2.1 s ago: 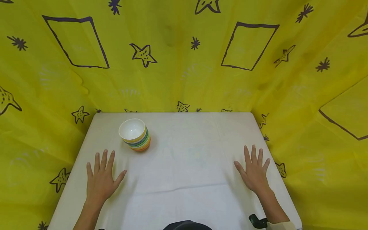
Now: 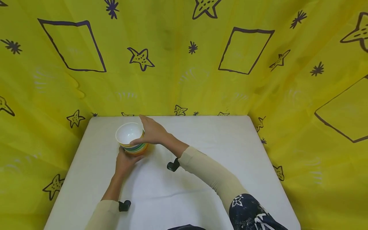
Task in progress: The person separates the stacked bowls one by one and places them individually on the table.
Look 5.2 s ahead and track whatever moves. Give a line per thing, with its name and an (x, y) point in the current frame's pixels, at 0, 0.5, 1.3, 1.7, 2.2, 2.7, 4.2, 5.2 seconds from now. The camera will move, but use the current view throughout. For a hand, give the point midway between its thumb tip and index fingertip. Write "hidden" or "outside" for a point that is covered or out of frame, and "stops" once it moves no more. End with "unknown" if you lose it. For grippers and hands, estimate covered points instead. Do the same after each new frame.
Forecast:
white bowl: (129, 134) (128, 133) (131, 130) (131, 130) (132, 128) (140, 119) (165, 141) (167, 139)
right hand: (137, 129) (133, 134) (136, 133) (136, 133) (137, 130) (144, 122) (168, 142) (164, 134)

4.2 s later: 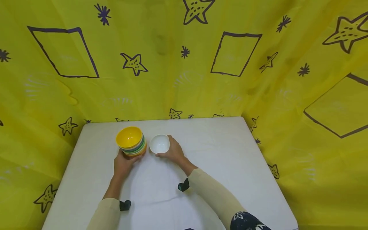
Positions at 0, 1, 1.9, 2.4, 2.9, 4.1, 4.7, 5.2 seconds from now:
yellow bowl: (129, 137) (129, 137) (128, 139) (128, 139) (128, 139) (127, 137) (129, 132) (143, 127)
right hand: (163, 146) (159, 138) (132, 137) (133, 139) (132, 140) (131, 139) (134, 135) (148, 127)

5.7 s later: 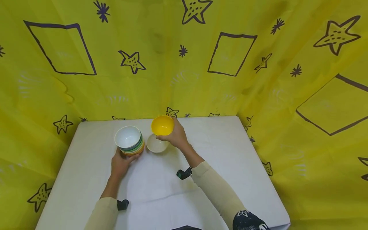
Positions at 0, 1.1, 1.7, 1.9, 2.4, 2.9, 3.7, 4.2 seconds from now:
yellow bowl: (163, 126) (179, 139) (180, 139) (180, 139) (182, 141) stops
right hand: (165, 127) (182, 141) (185, 140) (185, 138) (172, 125) (142, 126) (132, 139) (130, 140)

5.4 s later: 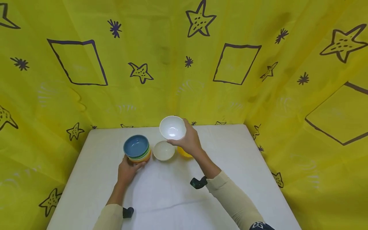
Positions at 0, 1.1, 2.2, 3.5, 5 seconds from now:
white bowl: (173, 128) (208, 147) stops
right hand: (176, 130) (212, 149) (215, 149) (172, 127) (139, 147)

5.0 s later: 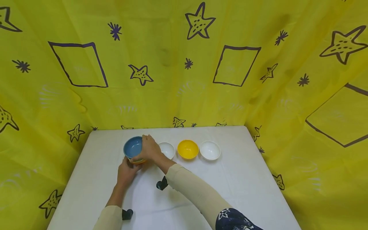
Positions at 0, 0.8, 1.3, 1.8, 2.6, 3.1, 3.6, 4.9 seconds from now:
blue bowl: (134, 147) (133, 145) (130, 149) (132, 173) (139, 193) stops
right hand: (139, 148) (137, 147) (135, 149) (136, 175) (144, 193) (144, 192) (142, 186) (138, 149)

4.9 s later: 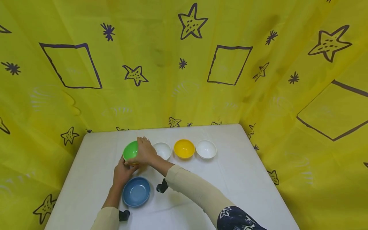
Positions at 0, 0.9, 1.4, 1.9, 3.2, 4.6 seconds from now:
green bowl: (132, 151) (133, 151) (132, 148) (141, 152) (162, 178) (161, 183)
right hand: (134, 150) (138, 154) (135, 150) (145, 155) (164, 180) (166, 172)

